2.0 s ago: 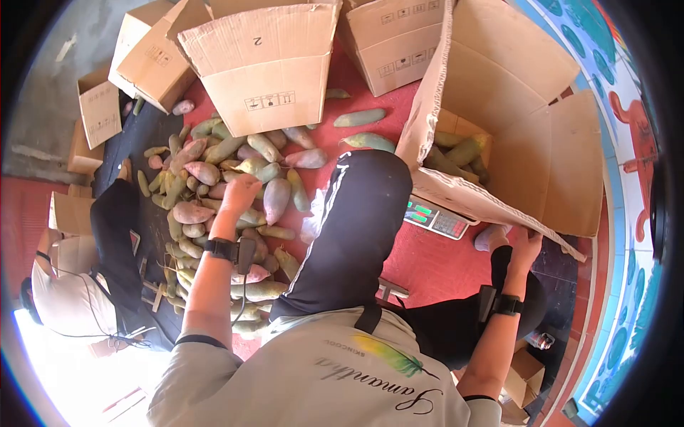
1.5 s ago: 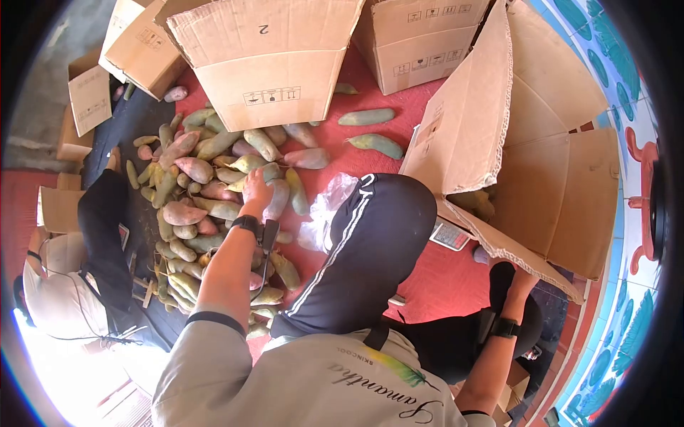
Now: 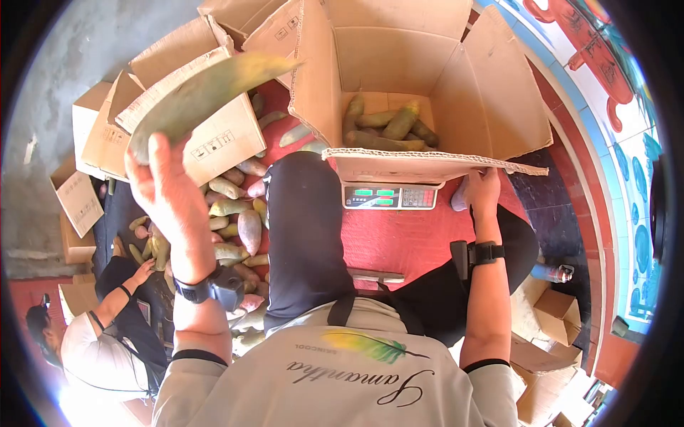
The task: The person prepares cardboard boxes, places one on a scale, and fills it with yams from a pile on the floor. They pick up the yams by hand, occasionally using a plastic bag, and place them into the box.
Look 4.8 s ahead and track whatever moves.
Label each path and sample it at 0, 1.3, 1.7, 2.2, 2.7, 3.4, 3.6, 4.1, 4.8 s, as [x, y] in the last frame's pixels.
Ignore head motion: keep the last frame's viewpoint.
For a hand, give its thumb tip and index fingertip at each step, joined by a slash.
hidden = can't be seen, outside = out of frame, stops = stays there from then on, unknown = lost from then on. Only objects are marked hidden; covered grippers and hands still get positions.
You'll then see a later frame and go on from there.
long green yam with pointed yellow tip: [203, 94] [382, 137] stops
long olive-green yam: hidden [229, 249] [229, 249] [239, 249] [223, 235] [174, 103] [233, 57] [400, 91] [405, 148]
left hand: [156, 137]/[148, 121] [222, 253]/[217, 247] [232, 258]/[233, 245] [233, 255]/[233, 248] [222, 234]/[206, 227] [108, 168]/[110, 153] [159, 97]/[147, 78] [397, 67]/[363, 33] [205, 222]/[205, 217]
right hand: [473, 168]/[479, 164] [476, 166]/[480, 162] [479, 175]/[481, 174] [478, 181]/[479, 178] [468, 167]/[472, 167] [478, 168]/[481, 167] [476, 170]/[482, 164] stops

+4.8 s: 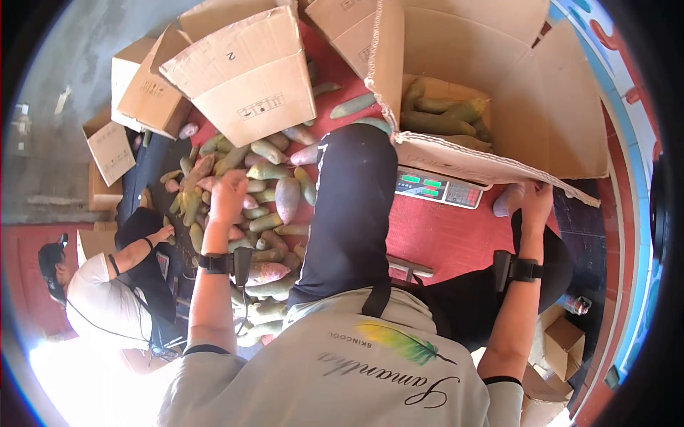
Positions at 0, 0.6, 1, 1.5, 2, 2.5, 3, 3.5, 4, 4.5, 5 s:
thick green yam with thin root: hidden hidden [273, 241] [242, 239] [226, 187] [337, 18] [462, 90] [415, 103] stops
large pink yam: [265, 273] [265, 273] [265, 273] [265, 273] [265, 273] [265, 273] [265, 273] [265, 273] [265, 273] [265, 273] [264, 248]
left hand: [245, 183]/[245, 178] [271, 257]/[268, 246] [281, 257]/[285, 250] [251, 249]/[243, 236] [197, 206]/[203, 200] [266, 6]/outside [503, 68]/[486, 36] [266, 140]/[271, 129] [251, 223]/[250, 223] [237, 251]/[230, 245] [265, 245]/[256, 233]

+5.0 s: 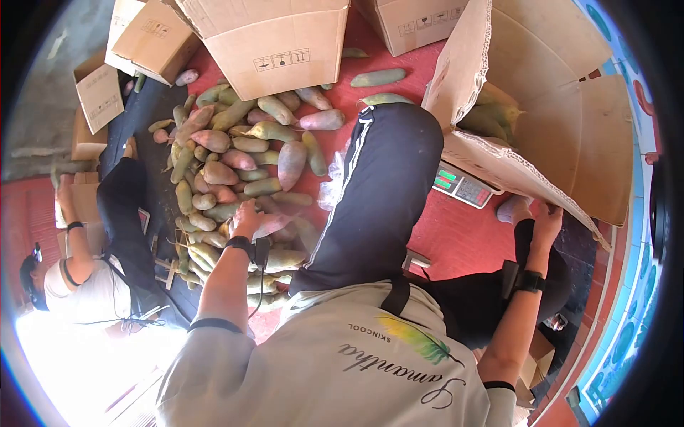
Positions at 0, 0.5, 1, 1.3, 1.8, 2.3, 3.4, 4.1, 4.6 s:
tapered green-yellow yam: hidden [264, 206] [246, 204] [241, 142] outside [482, 90] [489, 125] stops
large pink yam: [269, 223] [289, 219] [289, 219] [289, 219] [289, 219] [289, 219] [289, 219] [283, 210] [277, 207]
left hand: [262, 213]/[253, 198] [262, 207]/[255, 199] [247, 203]/[239, 194] [226, 157]/[221, 154] outside [567, 77]/[564, 41] [271, 180]/[266, 182] [267, 207]/[264, 200] [263, 221]/[258, 210]

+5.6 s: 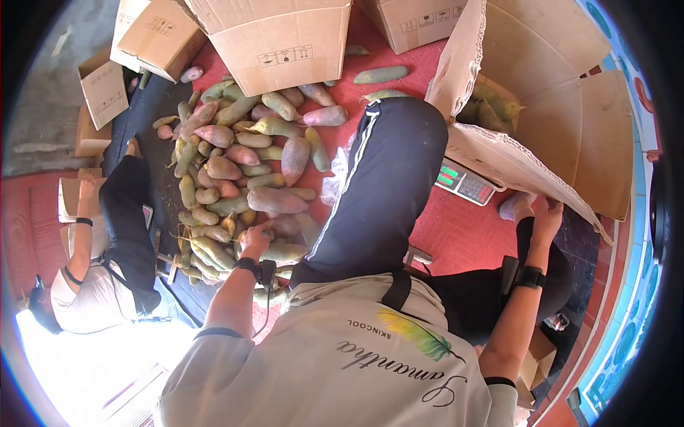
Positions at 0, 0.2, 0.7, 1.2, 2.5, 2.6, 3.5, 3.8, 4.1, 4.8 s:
large pink yam: [277, 201] [277, 201] [281, 203] [283, 206] [261, 147] stops
green yam with rounded yellow end: hidden hidden hidden hidden [280, 247] [280, 247] [280, 247] [280, 247] [278, 246] [295, 42]
left hand: [270, 239]/[265, 226] [261, 224]/[242, 208] [269, 200]/[251, 181] [272, 223]/[253, 203] [240, 189]/[236, 183] [248, 206]/[246, 200] [273, 235]/[269, 226] [255, 219]/[248, 213] [258, 225]/[252, 217] [252, 90]/[223, 60]

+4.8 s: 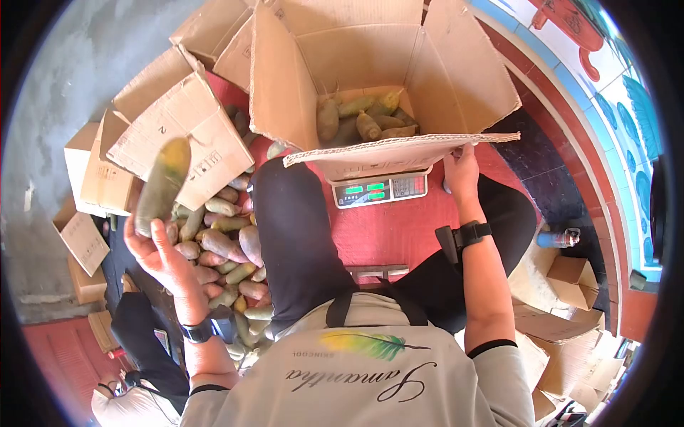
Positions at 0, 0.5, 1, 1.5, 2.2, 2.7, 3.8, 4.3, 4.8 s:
green yam with rounded yellow end: [162, 185] [373, 113] [399, 110] stops
long smooth green yam: hidden hidden hidden [273, 313] [273, 313] [271, 309] [247, 274] [237, 253] [226, 235]
left hand: [152, 221]/[137, 210] [276, 102]/[241, 56] [225, 225]/[217, 212] [256, 311]/[252, 306] [266, 323]/[255, 309] [273, 314]/[262, 305] [236, 278]/[220, 283] [217, 261]/[204, 269] [198, 251]/[206, 260]

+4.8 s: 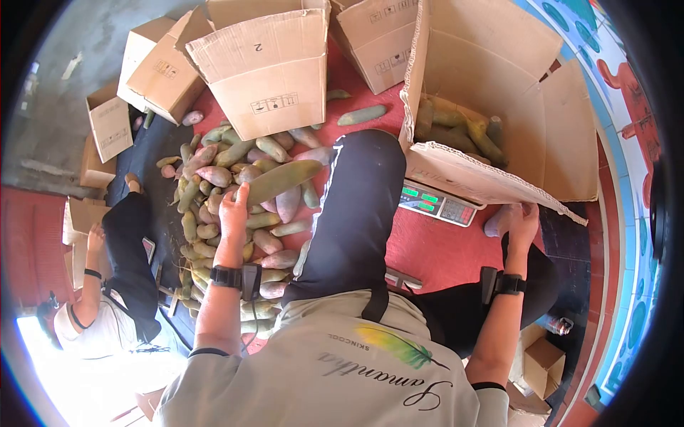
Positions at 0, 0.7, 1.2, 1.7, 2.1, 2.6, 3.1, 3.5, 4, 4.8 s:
long smooth green yam: [280, 179] [270, 187] [268, 200] [266, 203] [265, 191] [254, 139] [268, 112] [252, 120] [255, 212] [269, 222]
left hand: [244, 183]/[245, 196] [239, 188]/[232, 197] [245, 197]/[227, 202] [243, 198]/[226, 204] [236, 190]/[219, 195] [197, 161]/[215, 162] [199, 142]/[223, 150] [190, 154]/[211, 158] [233, 197]/[215, 203] [262, 195]/[266, 193]

